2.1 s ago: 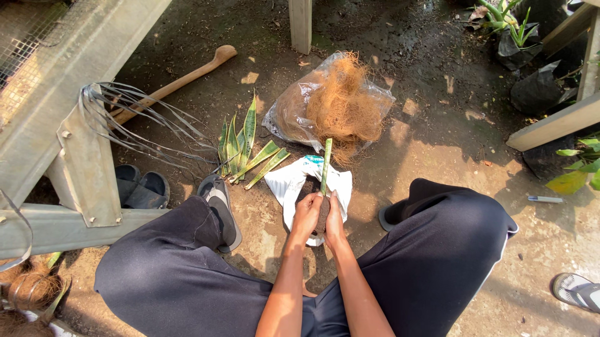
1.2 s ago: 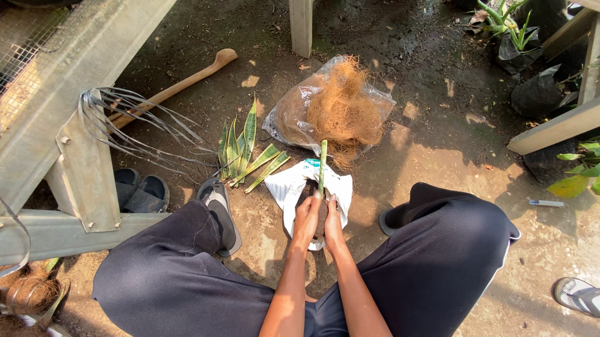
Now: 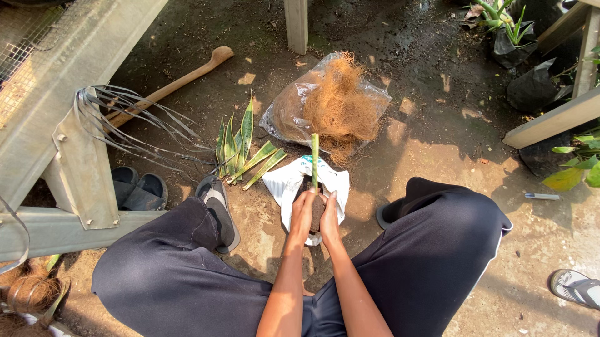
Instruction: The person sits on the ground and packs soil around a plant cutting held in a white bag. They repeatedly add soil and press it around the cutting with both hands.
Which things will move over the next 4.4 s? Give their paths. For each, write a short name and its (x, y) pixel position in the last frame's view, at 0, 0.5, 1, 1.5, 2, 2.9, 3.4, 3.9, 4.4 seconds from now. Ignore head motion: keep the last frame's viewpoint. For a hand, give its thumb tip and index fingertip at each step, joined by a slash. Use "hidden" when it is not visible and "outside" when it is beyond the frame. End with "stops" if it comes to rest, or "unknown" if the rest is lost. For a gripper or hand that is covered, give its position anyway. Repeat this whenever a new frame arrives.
left hand: (314, 186)/(320, 186) (321, 184)/(319, 181) (330, 193)/(319, 180) (304, 183)/(315, 185) (302, 184)/(320, 194) (302, 181)/(315, 190) (302, 185)/(315, 196) (303, 181)/(320, 190) (307, 181)/(322, 192)
right hand: (336, 187)/(317, 188) (337, 190)/(318, 187) (338, 191)/(320, 188) (330, 191)/(315, 186) (327, 194)/(324, 181) (327, 196)/(318, 183) (326, 196)/(316, 184) (332, 190)/(320, 186) (321, 194)/(310, 196)

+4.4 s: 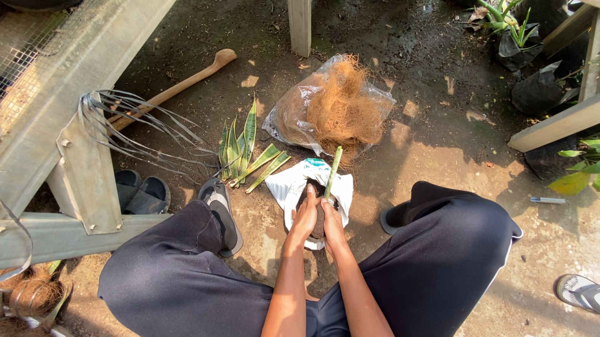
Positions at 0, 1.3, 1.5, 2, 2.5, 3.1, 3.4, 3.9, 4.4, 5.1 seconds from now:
left hand: (310, 184)/(325, 195) (328, 190)/(339, 194) (326, 191)/(334, 190) (328, 190)/(336, 189) (291, 183)/(320, 183) (283, 194)/(307, 190) (295, 191)/(310, 185) (332, 196)/(319, 186) (327, 189)/(321, 191) (320, 190)/(314, 181)
right hand: (324, 197)/(313, 199) (337, 193)/(318, 197) (334, 192)/(314, 199) (334, 191)/(314, 199) (335, 191)/(321, 199) (329, 195)/(319, 202) (344, 193)/(321, 198) (345, 196)/(323, 192) (351, 192)/(325, 186) (324, 197)/(312, 195)

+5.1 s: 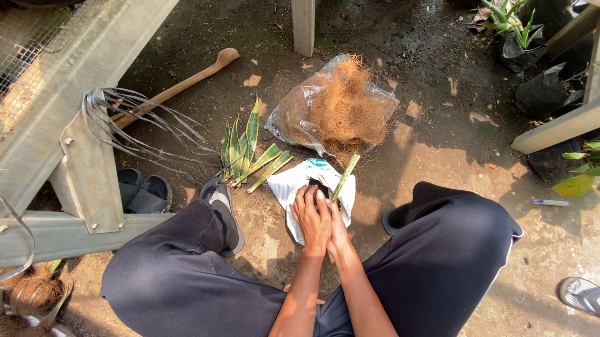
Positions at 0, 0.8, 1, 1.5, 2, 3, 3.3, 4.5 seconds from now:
left hand: (322, 190)/(316, 182) (334, 193)/(328, 185) (330, 193)/(326, 195) (317, 189)/(324, 204) (314, 185)/(321, 201) (311, 187)/(333, 200) (307, 185)/(324, 194) (332, 194)/(339, 198)
right hand: (326, 198)/(313, 196) (341, 196)/(324, 192) (347, 198)/(323, 192) (345, 196)/(327, 185) (349, 193)/(328, 189) (343, 195)/(333, 187) (336, 195)/(327, 189) (346, 196)/(328, 193)

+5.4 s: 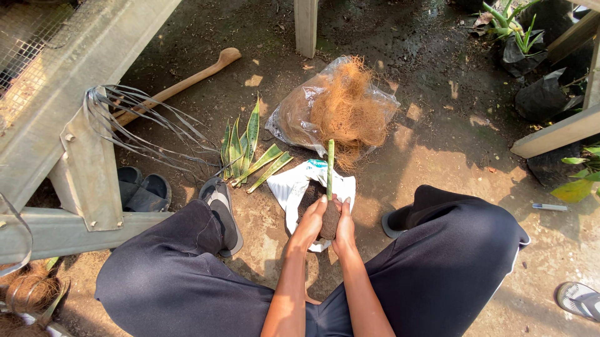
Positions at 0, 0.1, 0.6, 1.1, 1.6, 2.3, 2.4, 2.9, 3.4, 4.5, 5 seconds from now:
left hand: (325, 195)/(339, 195) (326, 195)/(341, 196) (321, 194)/(336, 196) (309, 188)/(332, 198) (314, 188)/(335, 207) (323, 192)/(342, 200) (325, 192)/(342, 199) (338, 202)/(344, 198) (332, 199)/(340, 201) (321, 188)/(338, 198) (321, 186)/(338, 198)

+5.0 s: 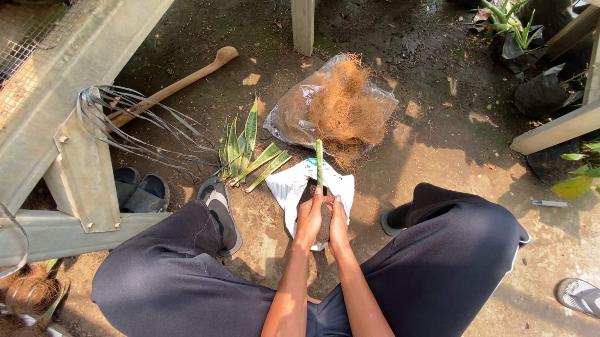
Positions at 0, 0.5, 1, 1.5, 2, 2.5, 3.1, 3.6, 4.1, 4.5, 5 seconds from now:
snake plant cutting with soil ball: (324, 210) (323, 209) (326, 210) (325, 210) (325, 209) (324, 208) (331, 215) (333, 219) stops
left hand: (319, 184)/(337, 197) (295, 181)/(310, 172) (295, 183)/(313, 172) (307, 185)/(318, 187) (315, 186)/(323, 195) (311, 183)/(324, 195) (308, 189)/(312, 188) (310, 200)/(310, 205) (306, 203)/(317, 201) (302, 213)/(295, 200) (324, 249)/(314, 233)
right hand: (339, 196)/(322, 197) (333, 195)/(309, 197) (335, 195)/(319, 202) (330, 195)/(317, 205) (339, 196)/(318, 195) (337, 196)/(316, 199) (347, 199)/(323, 206) (351, 208)/(327, 211) (352, 213)/(330, 214) (353, 213)/(330, 213) (353, 208)/(329, 209)

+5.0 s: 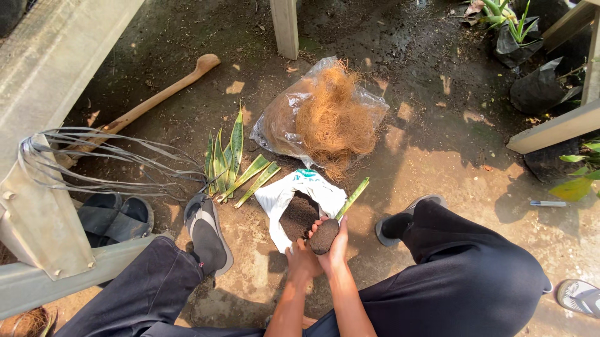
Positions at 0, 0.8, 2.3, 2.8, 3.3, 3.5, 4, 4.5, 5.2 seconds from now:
snake plant cutting with soil ball: (329, 227) (331, 222) (332, 224) (341, 225) (332, 228) (329, 229) (328, 228) (328, 229) (331, 224)
left hand: (320, 258)/(309, 242) (319, 255)/(320, 249) (316, 233)/(293, 201) (318, 215)/(309, 201) (338, 206)/(347, 203) (331, 211)/(339, 205) (322, 217)/(309, 195) (327, 223)/(315, 204) (311, 206)/(319, 206)
right hand: (347, 216)/(323, 218) (350, 211)/(326, 213) (346, 209)/(318, 208) (358, 214)/(335, 210) (346, 216)/(323, 213) (343, 216)/(320, 218) (345, 216)/(316, 217) (346, 218)/(318, 219) (348, 211)/(319, 209)

